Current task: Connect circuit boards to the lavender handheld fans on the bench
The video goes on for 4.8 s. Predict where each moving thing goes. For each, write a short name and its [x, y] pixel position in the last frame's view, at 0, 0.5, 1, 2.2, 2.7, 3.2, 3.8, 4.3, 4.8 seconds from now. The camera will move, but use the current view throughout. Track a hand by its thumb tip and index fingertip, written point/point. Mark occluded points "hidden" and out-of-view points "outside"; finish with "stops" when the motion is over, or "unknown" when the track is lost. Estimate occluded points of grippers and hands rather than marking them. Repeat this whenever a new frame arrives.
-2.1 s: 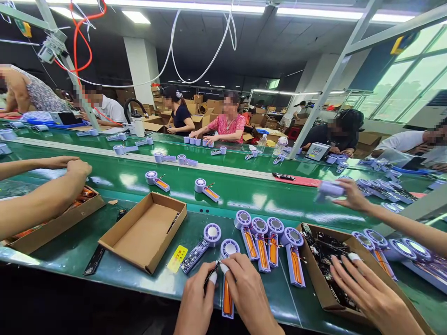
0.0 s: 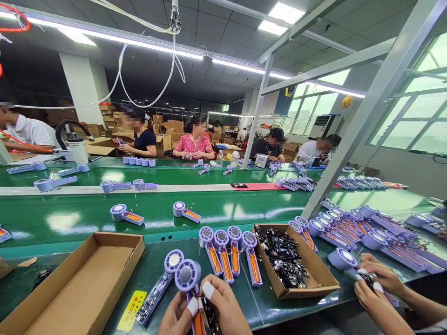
lavender handheld fan: [191, 296] [193, 296] [192, 295] [195, 305] [193, 303] [191, 302] [187, 293] [191, 294] [200, 289]
narrow black circuit board: [211, 315] [217, 323] [218, 325] [204, 330] [202, 322] [200, 315] [190, 308] [195, 319] [203, 301]
left hand: [192, 298]/[195, 288] [196, 295]/[195, 284] [194, 301]/[193, 282] [192, 311]/[191, 294] [188, 306]/[188, 293] [186, 303]/[187, 289] [183, 304]/[180, 288] [186, 296]/[186, 285] [187, 294]/[190, 285]
right hand: [203, 284]/[202, 297] [209, 287]/[208, 285] [204, 301]/[207, 286] [201, 311]/outside unknown

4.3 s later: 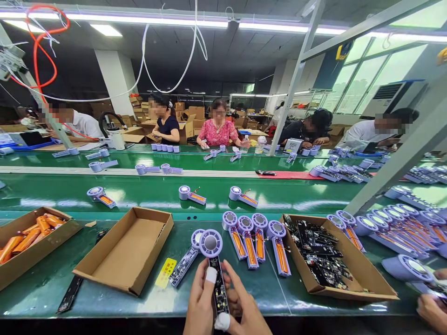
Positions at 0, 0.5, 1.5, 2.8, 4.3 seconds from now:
lavender handheld fan: [215, 267] [224, 264] [223, 259] [223, 255] [223, 255]
lavender handheld fan with fitted board: [188, 259] [188, 259] [196, 267] [199, 262] [199, 260]
narrow black circuit board: [219, 288] [227, 275] [226, 267] [225, 263] [224, 262]
left hand: [212, 268]/[210, 259] [212, 266]/[214, 260] [193, 297]/[196, 276] [196, 287]/[201, 262] [194, 285]/[201, 260]
right hand: [219, 315]/[223, 262] [232, 289]/[231, 266] [236, 286]/[227, 265] [231, 277]/[224, 256] [229, 276]/[224, 257]

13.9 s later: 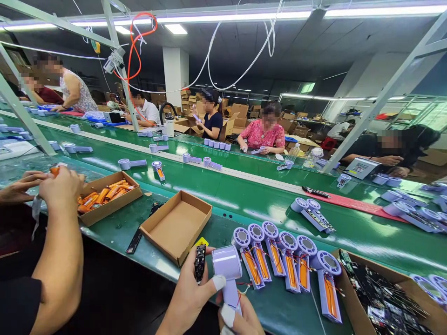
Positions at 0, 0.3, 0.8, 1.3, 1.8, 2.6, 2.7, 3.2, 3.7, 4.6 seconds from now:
lavender handheld fan with orange battery: [229, 281] [227, 281] [227, 278] [229, 266] [228, 275] [228, 269] [224, 266] [223, 275] stops
narrow black circuit board: [200, 262] [195, 262] [195, 259] [194, 263] [195, 267] [202, 271] [203, 273] [205, 267] [207, 274] [210, 275]
left hand: [225, 274]/[213, 252] [220, 275]/[210, 251] [216, 268]/[207, 250] [201, 265]/[203, 260] [195, 269]/[202, 258] [209, 273]/[213, 269] [210, 273]/[214, 270] [219, 267]/[213, 280] [213, 276]/[215, 281] [208, 285]/[215, 277]
right hand: [227, 306]/[217, 299] [224, 306]/[214, 299] [223, 299]/[214, 292] [231, 281]/[228, 271] [248, 284]/[240, 273] [228, 274]/[221, 270] [225, 277]/[216, 274] [222, 279]/[213, 260] [223, 274]/[213, 271] [223, 274]/[214, 277]

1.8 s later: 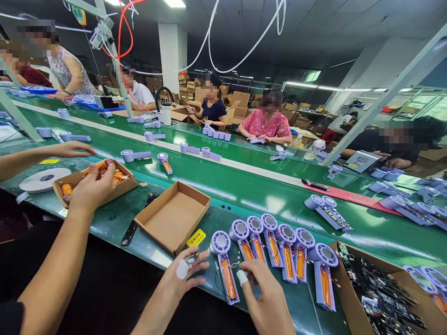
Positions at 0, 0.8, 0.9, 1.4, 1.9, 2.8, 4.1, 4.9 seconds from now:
narrow black circuit board: [191, 260] [199, 262] [199, 264] [201, 258] [203, 264] [207, 265] [210, 272] [208, 265]
left hand: [191, 262]/[198, 250] [206, 264]/[210, 260] [207, 264]/[211, 261] [216, 259]/[209, 270] [210, 266]/[211, 271] [204, 275]/[212, 267] [210, 275]/[216, 285] [206, 267]/[213, 272]
right hand: [245, 275]/[236, 265] [225, 265]/[218, 261] [222, 268]/[213, 264] [218, 269]/[210, 252] [219, 265]/[209, 262] [220, 264]/[210, 267] [237, 289]/[234, 272] [219, 270]/[215, 258]

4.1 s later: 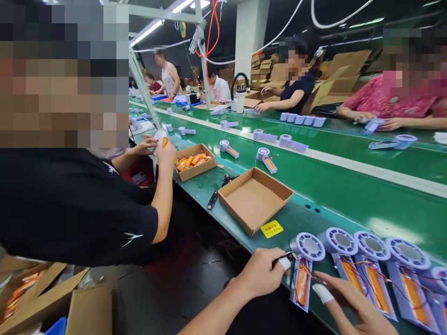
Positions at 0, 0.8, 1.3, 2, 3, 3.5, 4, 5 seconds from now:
narrow black circuit board: [283, 259] [283, 251] [279, 251] [275, 252] [271, 254] [270, 253] stops
left hand: [282, 261]/[290, 274] [281, 252]/[289, 260] [283, 251]/[282, 263] [285, 253]/[281, 248] [279, 256]/[287, 253] [283, 255]/[289, 256] [279, 254]/[282, 252] [274, 253]/[279, 244]
right hand: [319, 292]/[314, 274] [295, 261]/[291, 248] [292, 267]/[281, 254] [295, 260]/[289, 262] [296, 261]/[286, 258] [296, 257]/[285, 250] [297, 261]/[283, 252] [315, 269]/[308, 252]

